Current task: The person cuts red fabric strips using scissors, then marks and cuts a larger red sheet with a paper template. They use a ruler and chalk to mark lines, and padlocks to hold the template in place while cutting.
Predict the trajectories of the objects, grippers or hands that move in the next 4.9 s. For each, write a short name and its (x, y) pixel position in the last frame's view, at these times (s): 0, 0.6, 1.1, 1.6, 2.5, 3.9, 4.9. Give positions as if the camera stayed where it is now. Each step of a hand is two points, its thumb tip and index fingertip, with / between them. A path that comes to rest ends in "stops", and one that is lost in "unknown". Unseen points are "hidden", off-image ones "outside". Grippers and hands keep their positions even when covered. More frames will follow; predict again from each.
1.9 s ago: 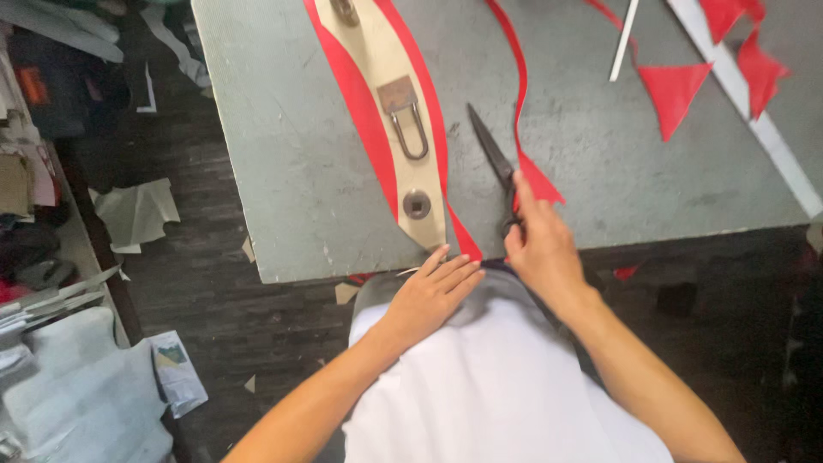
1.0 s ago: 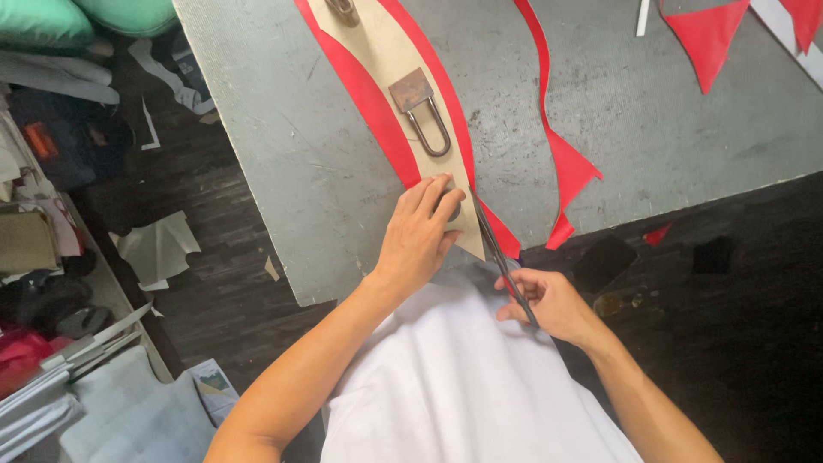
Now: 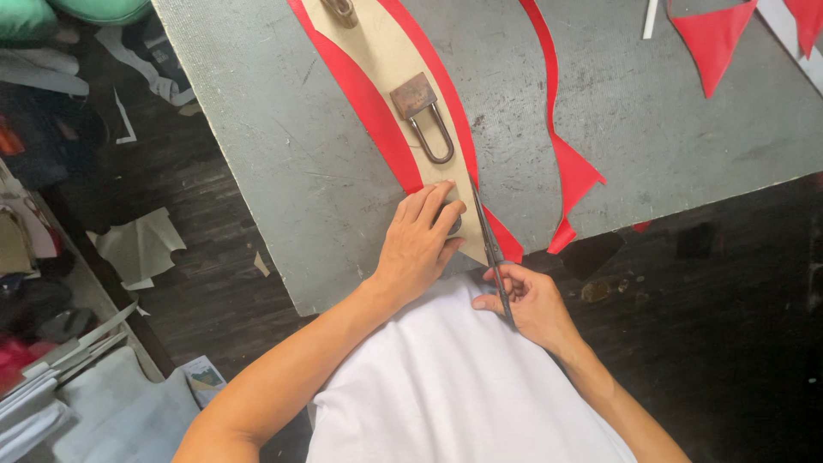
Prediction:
black scissors with red-and-black handles: (495, 261) (494, 261) (488, 250) (487, 239) (488, 216) (482, 160) (467, 112)
left hand: (458, 244)/(461, 208) (456, 242)/(459, 206) (455, 246)/(458, 206) (431, 178)/(430, 103) (430, 183)/(434, 98) (422, 178)/(424, 99) (431, 170)/(419, 87)
right hand: (473, 304)/(486, 284) (472, 305)/(487, 286) (468, 293)/(482, 273) (467, 287)/(481, 267) (471, 263)/(482, 245) (469, 208)/(480, 193) (460, 166)/(472, 148)

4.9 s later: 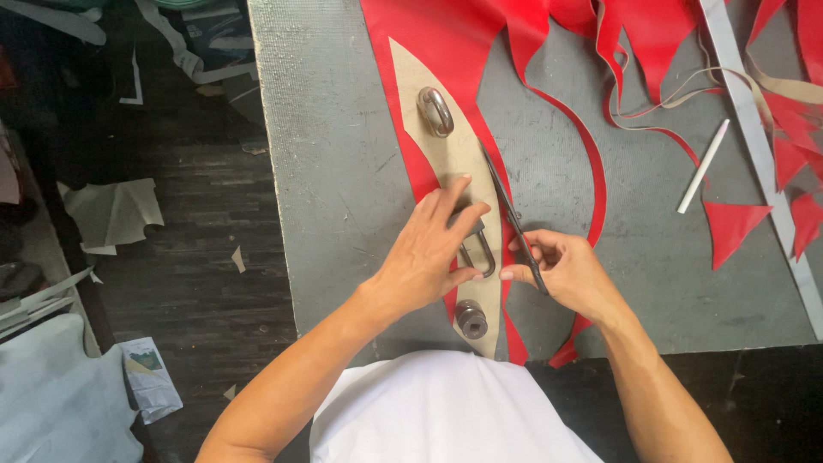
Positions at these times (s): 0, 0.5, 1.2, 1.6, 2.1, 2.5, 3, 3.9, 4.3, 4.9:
black scissors with red-and-black handles: (514, 221) (511, 212) (504, 186) (499, 165) (492, 144) (491, 128) (484, 106) (556, 232) (612, 288) (517, 379)
padlock with yellow label: (435, 113) (435, 113) (423, 133) (426, 129) (424, 126) (427, 119) (426, 107) (433, 110) (453, 105) (449, 176)
rusty long-shackle padlock: (472, 231) (472, 231) (472, 231) (472, 231) (472, 231) (472, 231) (472, 231) (472, 231) (472, 231) (473, 274)
left hand: (474, 278)/(485, 209) (458, 160)/(401, 70) (448, 143)/(421, 97) (451, 142)/(419, 95) (450, 142)/(419, 94) (452, 140)/(420, 92) (455, 136)/(423, 91) (455, 136)/(423, 75) (452, 113)/(422, 49) (448, 237)/(452, 197)
right hand: (500, 276)/(510, 252) (498, 267)/(507, 246) (495, 240)/(507, 219) (497, 221)/(511, 201) (498, 200)/(513, 183) (497, 189)/(508, 169) (492, 166)/(512, 148) (559, 285)/(564, 266) (588, 342)/(593, 324) (519, 431)/(524, 396)

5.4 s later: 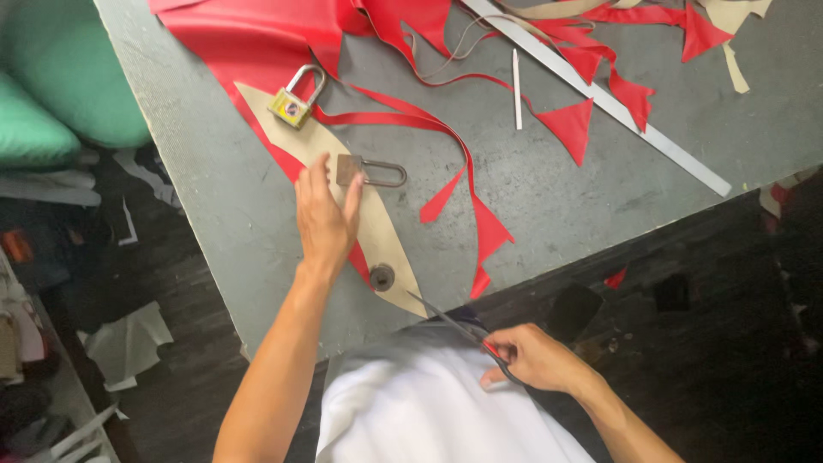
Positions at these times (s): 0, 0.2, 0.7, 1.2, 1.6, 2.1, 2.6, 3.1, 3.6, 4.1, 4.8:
black scissors with red-and-black handles: (471, 334) (470, 341) (469, 330) (437, 324) (428, 323) (424, 322) (420, 312) (417, 299) (420, 290) (420, 282) (418, 257)
round metal socket weight: (382, 277) (382, 277) (422, 238) stops
left hand: (361, 174)/(330, 149) (404, 287)/(393, 240) (424, 254)/(432, 221) (383, 240)/(399, 225) (391, 244)/(400, 233) (386, 243)/(397, 233) (376, 241)/(393, 218) (383, 239)/(382, 196) (383, 231)/(366, 198) (388, 244)/(366, 199) (389, 248)/(365, 200)
right hand: (483, 377)/(494, 348) (475, 383)/(485, 361) (469, 382)/(474, 360) (435, 380)/(435, 363) (411, 376)/(420, 355) (406, 373)/(416, 355) (404, 359)/(412, 346) (403, 347)/(412, 337) (410, 342)/(419, 333) (412, 330)/(421, 321) (415, 305)/(424, 298)

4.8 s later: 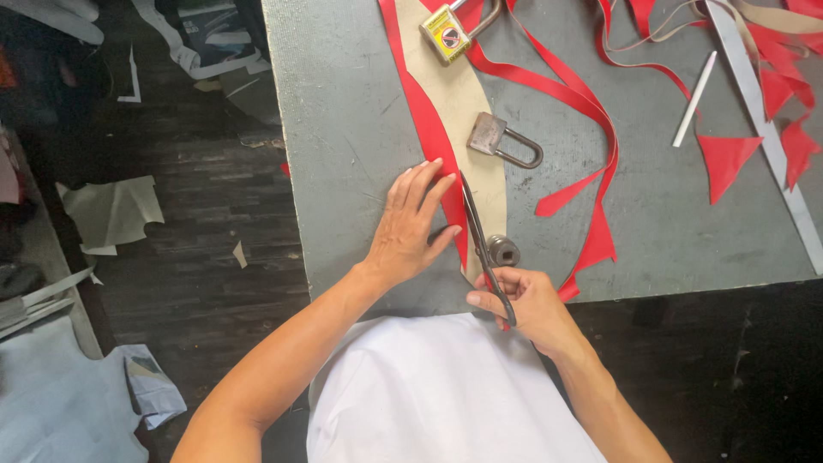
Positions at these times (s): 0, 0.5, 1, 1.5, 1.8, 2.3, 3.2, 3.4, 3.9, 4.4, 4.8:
black scissors with red-and-black handles: (482, 247) (484, 232) (486, 215) (485, 195) (480, 182) (477, 172) (479, 166) (479, 163) (472, 146) (471, 134) (460, 141)
left hand: (455, 231)/(450, 176) (456, 228)/(453, 176) (454, 223)/(453, 176) (452, 219)/(451, 173) (451, 219)/(450, 173) (413, 79)/(411, 31) (419, 110)/(411, 15) (418, 113)/(410, 12) (416, 117)/(408, 16) (415, 116)/(408, 14) (415, 109)/(404, 14)
right hand: (471, 298)/(475, 290) (475, 283)/(478, 279) (478, 265)/(483, 261) (481, 244)/(483, 239) (476, 229)/(480, 224) (476, 222)/(479, 213) (481, 218)/(483, 208) (481, 216)/(483, 207) (477, 200)/(480, 190) (477, 187)/(482, 176) (464, 191)/(469, 183)

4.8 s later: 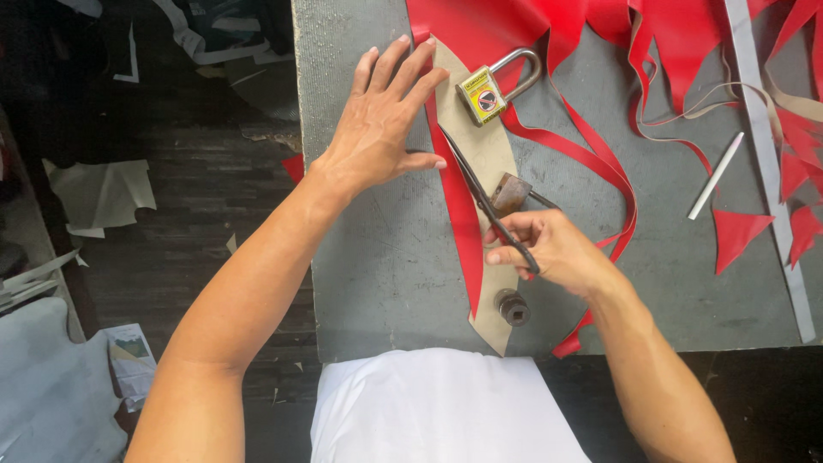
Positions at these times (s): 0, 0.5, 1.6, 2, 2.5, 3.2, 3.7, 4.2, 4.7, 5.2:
black scissors with red-and-black handles: (485, 206) (461, 227) (436, 220) (430, 207) (430, 192) (429, 172) (425, 154) (423, 147) (436, 147) (603, 297)
left hand: (440, 165)/(443, 73) (430, 118)/(431, 73) (419, 119)/(426, 77) (420, 122)/(425, 78) (416, 121)/(418, 33) (418, 120)/(414, 35) (417, 120)/(409, 34) (417, 120)/(408, 33) (422, 117)/(414, 37) (443, 118)/(440, 47)
right hand: (485, 260)/(488, 246) (452, 279)/(458, 265) (425, 270)/(434, 258) (420, 259)/(428, 250) (418, 246)/(426, 235) (422, 228)/(430, 220) (420, 210)/(429, 205) (419, 203)/(431, 198) (429, 208)/(440, 200) (546, 312)/(549, 297)

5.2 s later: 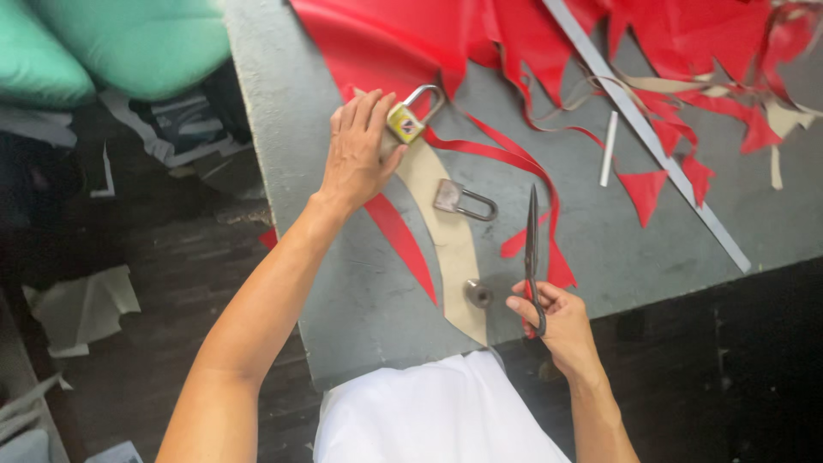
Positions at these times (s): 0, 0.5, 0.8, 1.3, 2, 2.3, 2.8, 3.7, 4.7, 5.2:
black scissors with red-and-black handles: (532, 264) (658, 329) (700, 327) (753, 274) (806, 231) (805, 235) outside outside stops
padlock with yellow label: (409, 120) (401, 105) (426, 138) (504, 163) (559, 178) (739, 200) (821, 191) stops
round metal socket weight: (477, 293) (477, 293) (477, 293) (477, 293) (477, 293) (477, 293) (477, 293) (616, 233) hidden hidden
white marking pen: (608, 148) (608, 148) (608, 148) (608, 148) (608, 148) (608, 148) (608, 148) (653, 118) (749, 237) (765, 237)
left hand: (401, 149)/(389, 95) (394, 114)/(377, 78) (417, 141)/(393, 130) (480, 174)/(458, 148) (516, 188)/(491, 174) (674, 214)/(661, 186) (692, 200)/(683, 176) (587, 233)/(576, 212) (565, 205)/(571, 175) (573, 175)/(567, 159)
right hand: (509, 303)/(512, 292) (612, 350)/(613, 343) (646, 353)/(654, 345) (695, 307)/(712, 290) (756, 272)/(788, 246) (765, 280)/(789, 250) (801, 244)/(816, 220) (598, 137)/(604, 123) (695, 248)/(689, 227) (704, 250)/(697, 229)

